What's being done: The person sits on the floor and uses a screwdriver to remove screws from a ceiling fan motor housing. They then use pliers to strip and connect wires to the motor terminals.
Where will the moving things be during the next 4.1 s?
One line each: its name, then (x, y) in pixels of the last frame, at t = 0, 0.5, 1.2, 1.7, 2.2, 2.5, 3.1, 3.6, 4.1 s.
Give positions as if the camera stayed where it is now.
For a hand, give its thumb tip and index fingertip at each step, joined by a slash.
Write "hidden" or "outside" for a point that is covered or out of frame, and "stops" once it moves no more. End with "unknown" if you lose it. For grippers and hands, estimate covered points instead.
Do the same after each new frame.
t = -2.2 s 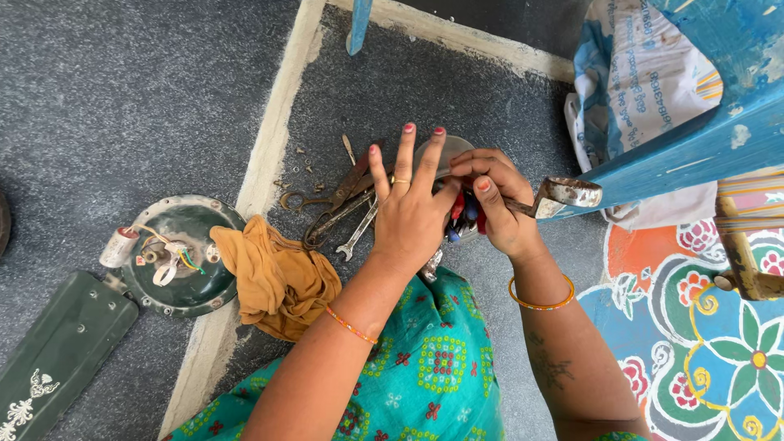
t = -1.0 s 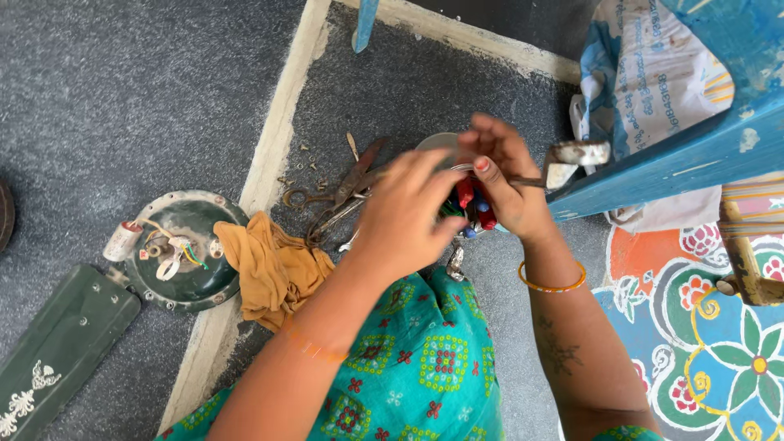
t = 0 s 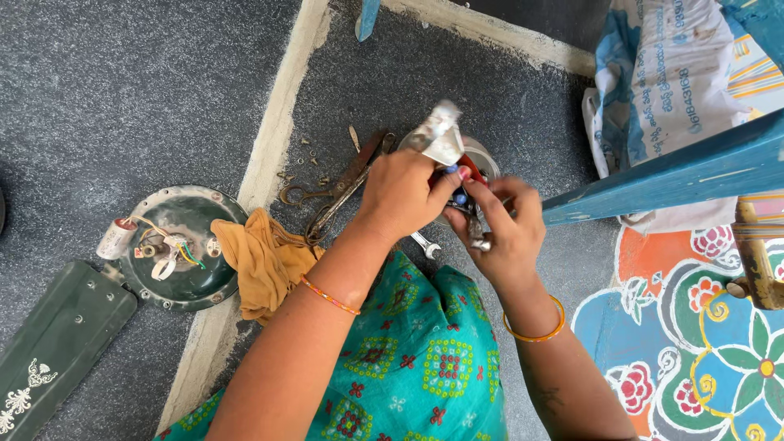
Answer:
clear plastic jar: (466, 169) (445, 176) (444, 178) (451, 188) (426, 163) (437, 162) (455, 190) (455, 186) (457, 183)
long metal socket wrench: (435, 141) (418, 175) (404, 173) (445, 164) (456, 171) (478, 181) (675, 307) (524, 264) (529, 311)
blue-handled pliers and spanner bunch: (463, 203) (478, 209) (610, 283) (503, 305) (492, 295) stops
left hand: (464, 173)/(458, 154) (446, 175)/(443, 148) (434, 176)/(437, 153) (450, 180)/(437, 182) (455, 187)/(443, 177) (468, 220)/(458, 178) (445, 205)/(457, 158) (449, 172)/(440, 158) (460, 172)/(438, 158)
right hand: (444, 206)/(468, 180) (471, 203)/(481, 193) (641, 271)/(651, 245) (468, 261)/(471, 234) (450, 223)/(464, 199) (449, 194)/(446, 169) outside/(757, 301) (514, 271)/(529, 271) (466, 217)/(454, 211)

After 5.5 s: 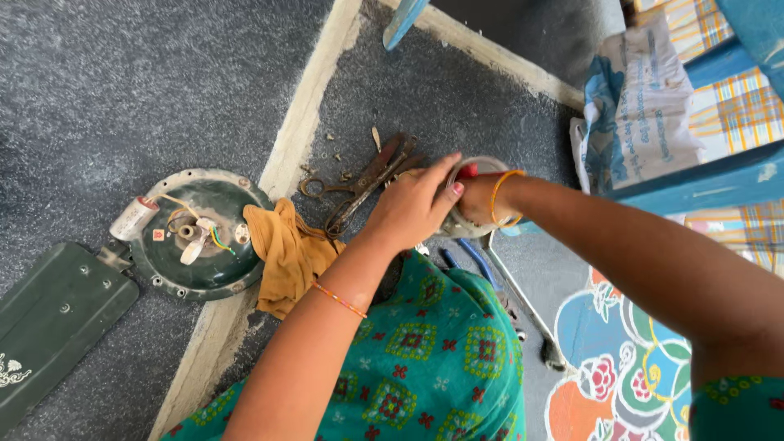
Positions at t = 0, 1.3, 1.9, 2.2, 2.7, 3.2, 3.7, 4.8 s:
clear plastic jar: (466, 196) (472, 215) (466, 214) (470, 219) (465, 216) (473, 214) stops
red-handled pliers: (467, 172) (467, 172) (467, 172) (467, 172) (467, 172) (464, 222) (541, 220) (504, 269)
left hand: (457, 186)/(457, 155) (481, 260)/(470, 192) (485, 256)/(465, 181) (482, 259)/(468, 187) (479, 255)/(463, 192) (476, 259)/(464, 189) (478, 258)/(463, 187) (481, 263)/(473, 197)
right hand: (473, 206)/(468, 199) (482, 248)/(463, 228) (453, 235)/(450, 220) (456, 242)/(453, 226) (456, 241)/(453, 230) (467, 259)/(471, 229) (543, 242)/(555, 226) (469, 233)/(464, 224)

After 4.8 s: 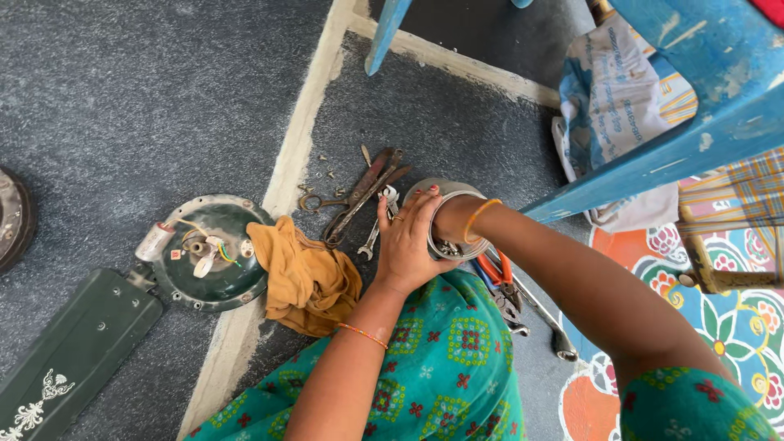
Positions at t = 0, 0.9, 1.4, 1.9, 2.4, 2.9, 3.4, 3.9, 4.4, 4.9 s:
green-handled screwdriver: hidden (454, 204) (496, 192) (543, 169) (492, 227) (339, 262) (234, 285) (232, 278) (238, 253) (247, 248)
dark open-ended spanner: hidden (459, 263) (444, 233) (435, 227) (484, 146) stops
orange cloth: (306, 277) (306, 277) (306, 277) (306, 277) (265, 287) (319, 320) (316, 332) stops
round green fan motor housing: (214, 254) (214, 254) (214, 254) (214, 254) (214, 254) (200, 273) (208, 267) (203, 271) (224, 252) (223, 242)
white wire connector with capacitor: (207, 255) (207, 255) (207, 255) (207, 255) (207, 255) (207, 255) (203, 275) (206, 262) (228, 238) (245, 232)
left hand: (459, 261)/(441, 198) (457, 244)/(426, 178) (440, 233)/(417, 232) (437, 260)/(423, 252) (353, 276)/(332, 246) (312, 335)/(305, 327) (181, 296)/(166, 283) (177, 283)/(175, 273) (191, 252)/(192, 243) (206, 245)/(206, 235)
right hand: (450, 235)/(446, 227) (475, 207)/(476, 198) (512, 199)/(508, 182) (548, 175)/(556, 168) (515, 191)/(491, 187) (240, 292)/(235, 279) (239, 288)/(240, 288) (239, 269)/(244, 273) (240, 255)/(243, 245) (251, 248)/(253, 244)

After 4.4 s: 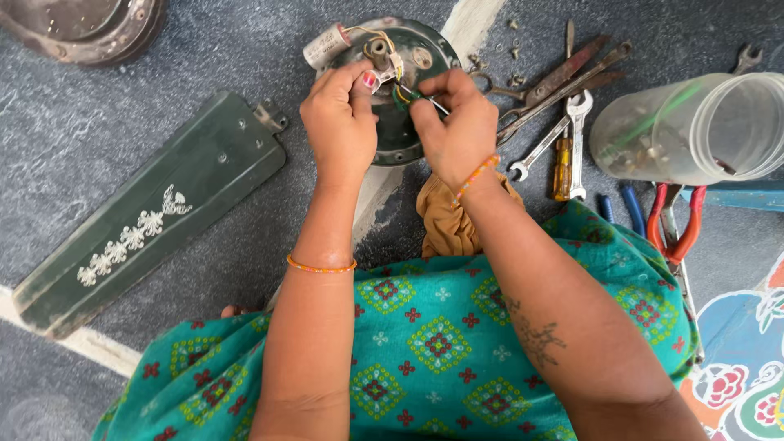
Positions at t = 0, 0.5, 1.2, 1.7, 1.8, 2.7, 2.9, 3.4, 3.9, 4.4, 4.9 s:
green-handled screwdriver: (416, 98) (424, 96) (427, 97) (427, 95) (427, 95) (426, 97) (425, 98) (424, 98) (436, 102) (430, 97) (441, 102)
round green fan motor housing: (392, 91) (405, 78) (405, 78) (405, 78) (405, 78) (409, 80) (408, 69) stops
white wire connector with capacitor: (386, 76) (407, 73) (408, 73) (409, 73) (410, 72) (411, 77) stops
left hand: (365, 77)/(369, 65) (385, 74)/(390, 61) (391, 73)/(393, 62) (391, 74)/(394, 62) (391, 74)/(394, 62) (398, 80)/(399, 66) (402, 82)/(402, 67) stops
right hand: (418, 101)/(426, 90) (430, 97)/(430, 93) (436, 102)/(435, 96) (434, 101)/(434, 96) (433, 100)/(435, 95) (431, 97)/(436, 89) (439, 96)/(433, 92) (435, 101)/(434, 93) (426, 109)/(450, 77) (438, 96)/(455, 78) (431, 100)/(454, 90)

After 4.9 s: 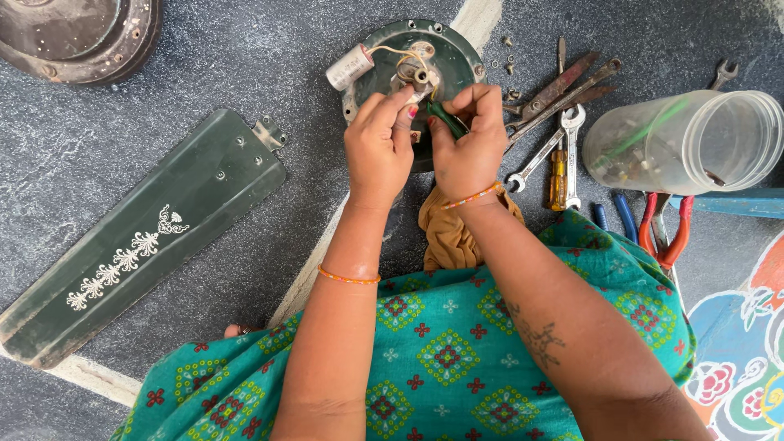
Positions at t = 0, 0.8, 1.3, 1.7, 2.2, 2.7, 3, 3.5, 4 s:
clear plastic jar: (682, 142) (682, 142) (682, 142) (644, 160) (645, 150) (634, 149) stops
green-handled screwdriver: (446, 118) outside (730, 196) (745, 181) (701, 180) (655, 178) hidden hidden hidden
left hand: (408, 104)/(409, 88) (409, 101)/(399, 69) (684, 183)/(713, 123) (637, 197)/(636, 182) (633, 205)/(632, 185) (637, 206)/(632, 182) (630, 199)/(632, 182) (630, 196)/(629, 181) (627, 192)/(632, 176)
right hand: (436, 116)/(459, 106) outside (721, 208)/(733, 189) (738, 186)/(750, 169) (645, 205)/(643, 205) (635, 188)/(647, 166) (633, 193)/(626, 189) (616, 189)/(617, 179) (620, 177)/(625, 175)

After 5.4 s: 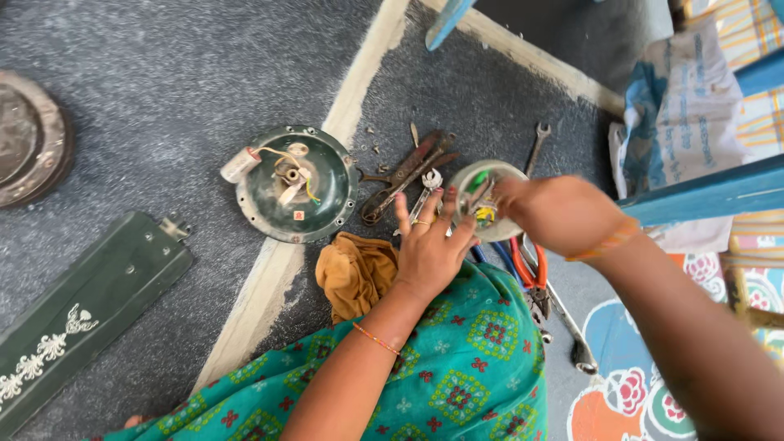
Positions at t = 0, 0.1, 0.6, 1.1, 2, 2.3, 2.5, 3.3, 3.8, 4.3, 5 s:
thin brown-handled screwdriver: (490, 196) (512, 185) (385, 225) (334, 213) (327, 216) (319, 214) (322, 214) (288, 195) (286, 195) (283, 199) (279, 199)
white wire connector with capacitor: (294, 187) (294, 187) (286, 204) (289, 199) (283, 201) (280, 200) (279, 202) (253, 182) stops
left hand: (475, 239)/(472, 221) (473, 245)/(477, 219) (291, 221)/(300, 221) (276, 209)/(289, 220) (274, 212)/(280, 220) (271, 210)/(273, 219) (274, 212)/(241, 199) (241, 158)/(248, 162) stops
right hand: (517, 215)/(506, 199) (514, 196)/(512, 166) (414, 192)/(416, 205) (353, 208)/(357, 209) (346, 209)/(341, 216) (329, 223)/(328, 217) (333, 222)/(331, 219) (297, 200)/(296, 199) (296, 198)/(296, 200) (290, 201)/(293, 203) (285, 202)/(289, 198)

